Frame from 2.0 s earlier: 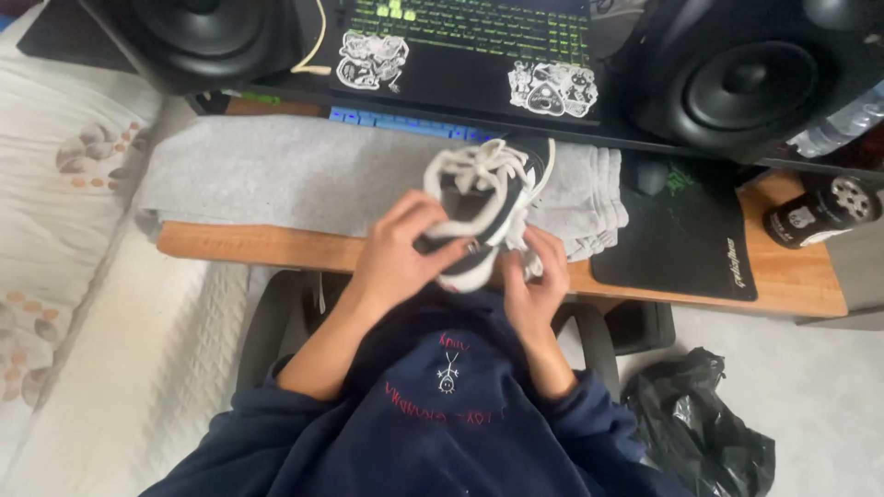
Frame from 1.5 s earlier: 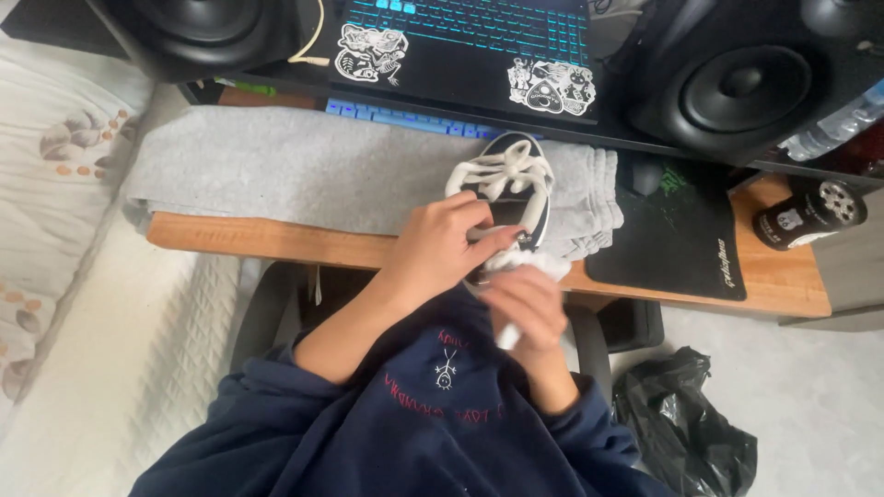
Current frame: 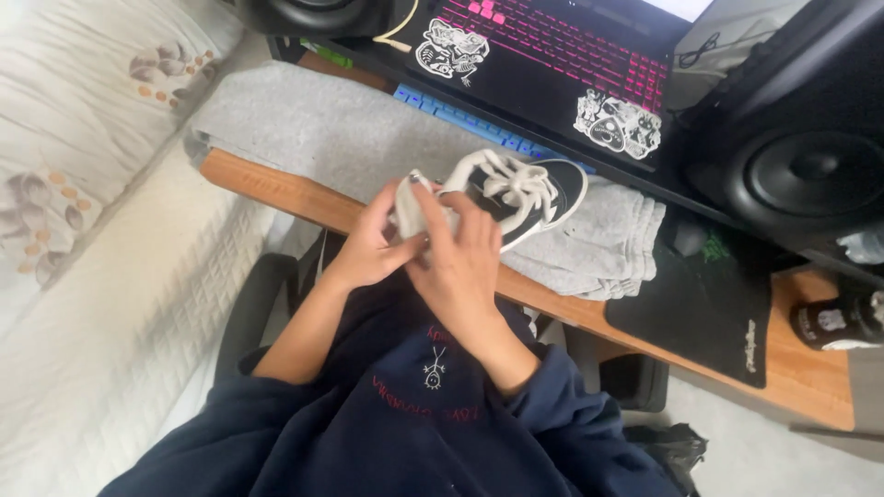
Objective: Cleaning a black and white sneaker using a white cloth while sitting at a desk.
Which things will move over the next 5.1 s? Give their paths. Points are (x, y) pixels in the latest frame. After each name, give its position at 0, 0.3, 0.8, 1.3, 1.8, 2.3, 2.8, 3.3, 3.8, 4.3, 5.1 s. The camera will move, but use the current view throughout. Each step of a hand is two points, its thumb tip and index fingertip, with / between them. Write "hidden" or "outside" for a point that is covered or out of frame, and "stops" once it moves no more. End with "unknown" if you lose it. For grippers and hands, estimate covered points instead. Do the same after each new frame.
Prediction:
black and white sneaker: (508, 202) (499, 213) (511, 200) (517, 211) (521, 221) (521, 236) (520, 239) stops
white cloth: (413, 207) (384, 199) (413, 187) (423, 212) (448, 186) (465, 218) (449, 222) (519, 211) (438, 216) (469, 211) (456, 222)
left hand: (443, 240)/(435, 188) (397, 209)/(393, 185) (403, 199)/(406, 147) (416, 214)/(433, 189) (439, 196)/(455, 174) (449, 232)/(455, 220) (436, 232)/(442, 217) (509, 212)/(527, 202) (427, 226)/(429, 215) (469, 209)/(473, 202) (463, 216)/(452, 210)
right hand: (419, 248)/(417, 187) (439, 272)/(451, 197) (433, 238)/(442, 190) (430, 242)/(442, 212) (429, 255)/(444, 255) (422, 278)/(442, 263) (412, 284)/(446, 269) (413, 283)/(443, 277) stops

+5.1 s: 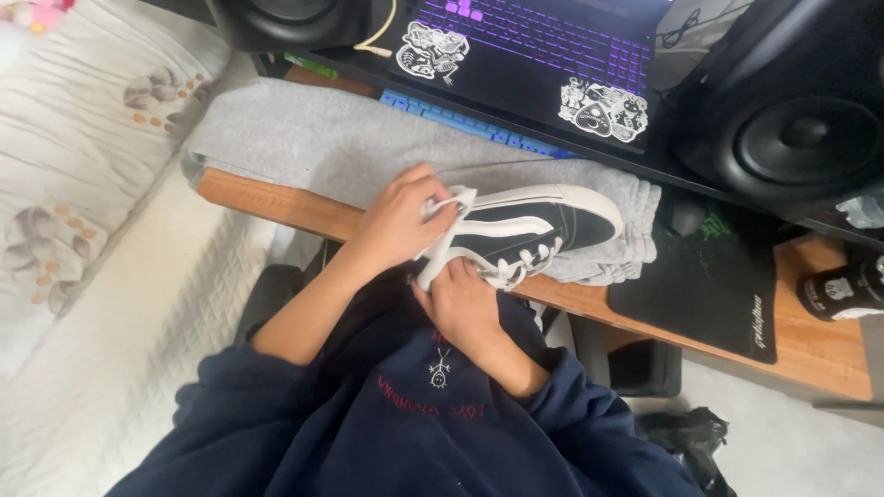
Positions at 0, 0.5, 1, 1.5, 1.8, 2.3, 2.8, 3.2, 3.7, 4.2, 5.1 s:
black and white sneaker: (519, 233) (517, 233) (518, 236) (520, 235) (517, 235) (517, 235) (517, 237) (521, 236) (513, 212) (527, 204) (503, 221)
white cloth: (450, 218) (414, 228) (512, 195) (493, 202) (423, 222) (433, 218) (532, 194) (492, 205) (413, 190) (496, 243) (583, 272)
left hand: (456, 211)/(445, 207) (415, 228)/(420, 218) (514, 199)/(514, 196) (494, 200)/(493, 205) (428, 217)/(427, 212) (435, 210)/(435, 208) (538, 184)/(532, 187) (486, 205)/(490, 209) (407, 174)/(411, 162) (497, 238)/(497, 224) (505, 259)/(453, 248)
right hand: (415, 284)/(442, 274) (416, 280)/(444, 271) (417, 282)/(444, 273) (416, 281)/(442, 274) (415, 281)/(442, 271) (416, 280)/(444, 270) (415, 285)/(444, 274) (414, 286)/(442, 276) (413, 256)/(440, 238) (438, 280)/(499, 208) (574, 278)/(566, 266)

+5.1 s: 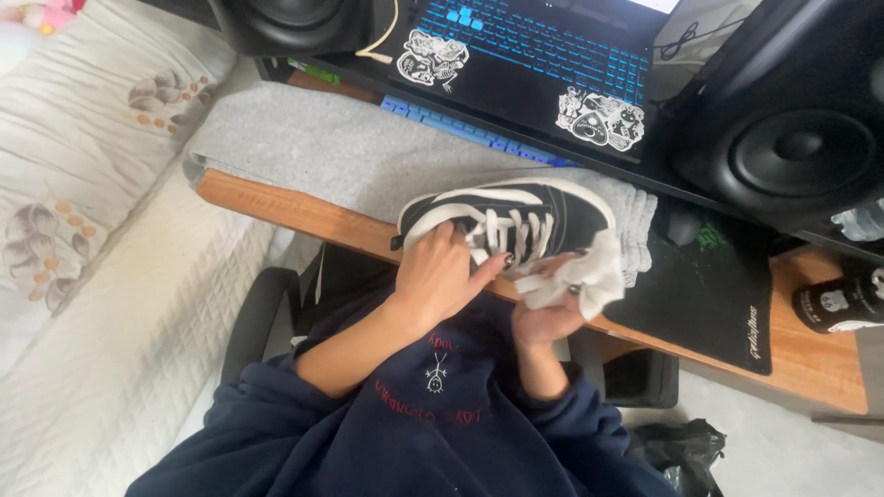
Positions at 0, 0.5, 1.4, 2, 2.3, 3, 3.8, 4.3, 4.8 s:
black and white sneaker: (504, 225) (506, 235) (501, 216) (492, 193) (495, 196) (495, 202) (500, 201) (490, 201) (491, 201)
white cloth: (583, 277) (650, 233) (457, 181) (593, 210) (606, 225) (522, 185) (414, 167) (565, 192) (597, 215)
left hand: (505, 263)/(454, 251) (500, 264)/(470, 246) (514, 242)/(506, 226) (500, 227)/(503, 210) (499, 221)/(499, 207) (490, 234)/(492, 225) (493, 216)/(486, 214) (498, 213)/(497, 215) (496, 208)/(494, 208)
right hand: (574, 283)/(566, 272) (647, 245)/(689, 216) (476, 201)/(448, 190) (597, 233)/(593, 207) (609, 247)/(609, 222) (533, 200)/(516, 185) (454, 193)/(405, 177) (567, 209)/(545, 200) (601, 234)/(587, 215)

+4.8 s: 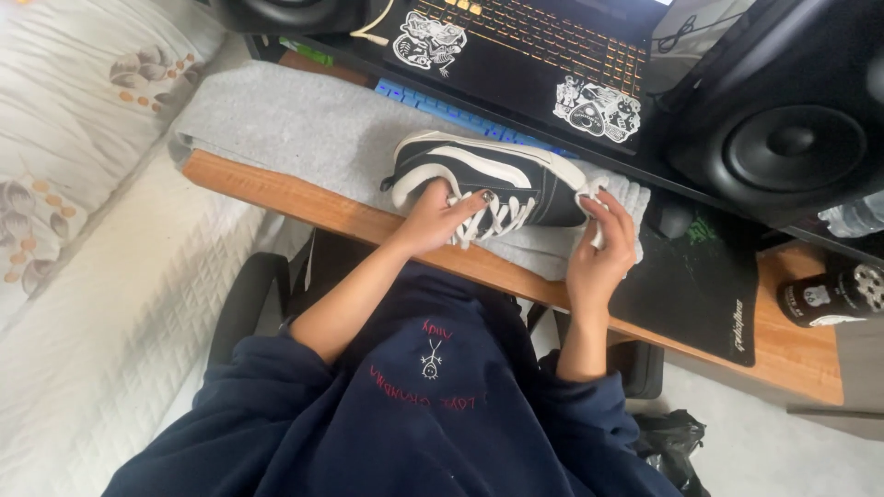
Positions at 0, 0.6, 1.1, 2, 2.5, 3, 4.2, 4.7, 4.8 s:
white cloth: (594, 200) (555, 203) (603, 198) (571, 183) (564, 173) (417, 152) (608, 245) (604, 216) (583, 197)
left hand: (494, 191)/(492, 191) (494, 192)/(491, 191) (490, 199)/(483, 199) (493, 207)/(485, 206) (497, 212)/(479, 204) (484, 221)/(477, 227) (494, 213)/(486, 200) stops
right hand: (597, 220)/(584, 200) (551, 214)/(540, 203) (598, 211)/(590, 191) (571, 198)/(561, 177) (560, 181)/(552, 170) (423, 161)/(403, 155) (597, 236)/(596, 227) (596, 219)/(594, 209) (578, 205)/(575, 196)

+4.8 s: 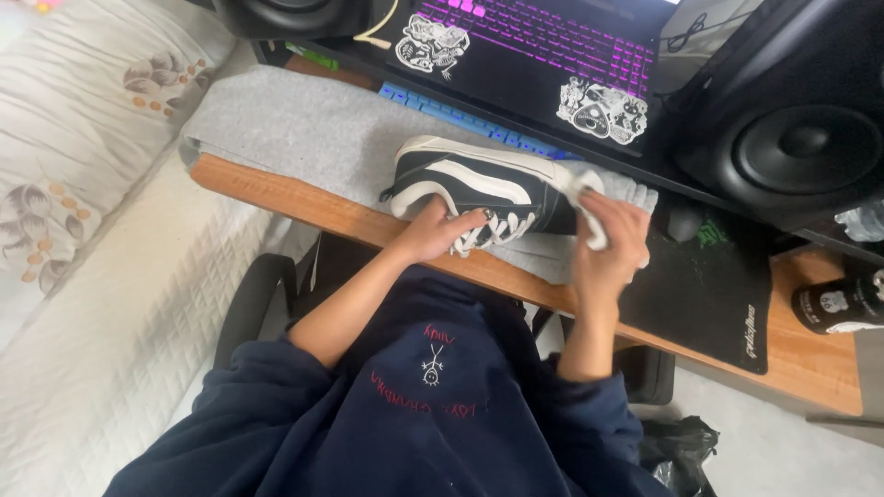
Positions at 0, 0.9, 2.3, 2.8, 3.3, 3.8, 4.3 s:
white cloth: (587, 199) (586, 210) (548, 213) (513, 208) (517, 228) (436, 280) (515, 209)
left hand: (496, 218)/(486, 208) (505, 201)/(482, 199) (484, 182)/(463, 194) (491, 183)/(468, 192) (489, 166)/(464, 184) stops
right hand: (582, 207)/(579, 198) (584, 227)/(575, 206) (546, 243)/(531, 216) (503, 242)/(512, 202) (510, 252)/(515, 239) (441, 288)/(426, 292) (513, 227)/(506, 214)

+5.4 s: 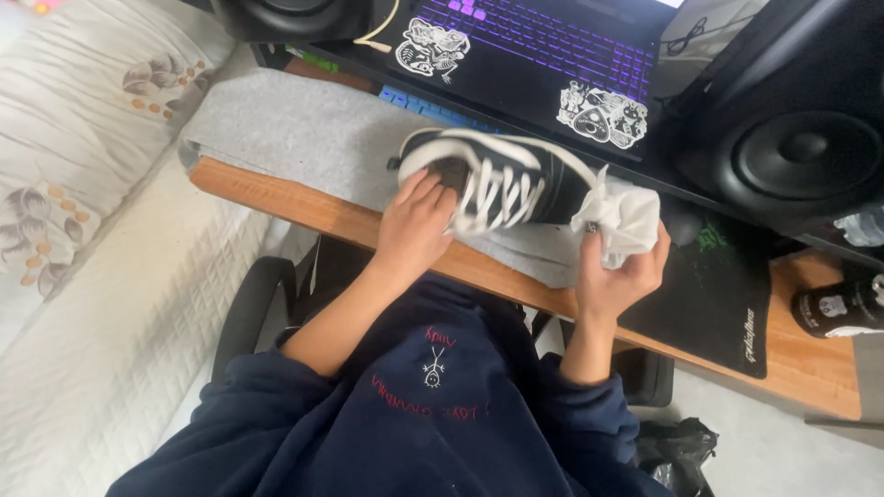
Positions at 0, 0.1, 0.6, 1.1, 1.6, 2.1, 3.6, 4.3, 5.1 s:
black and white sneaker: (495, 179) (494, 176) (495, 171) (497, 178) (514, 221) (509, 209) stops
white cloth: (619, 218) (620, 210) (597, 229) (531, 235) (514, 224) (614, 220) (638, 204) (536, 220) (651, 200)
left hand: (446, 227)/(450, 197) (447, 224)/(448, 199) (471, 193)/(466, 188) (479, 192)/(478, 184) (488, 188)/(486, 187) (474, 184)/(458, 201) stops
right hand: (598, 226)/(625, 215) (597, 227)/(617, 218) (582, 245)/(606, 246) (523, 250)/(537, 233) (492, 247)/(501, 228) (606, 238)/(609, 216) (642, 214)/(657, 198) (531, 233)/(541, 214) (639, 217)/(652, 198)

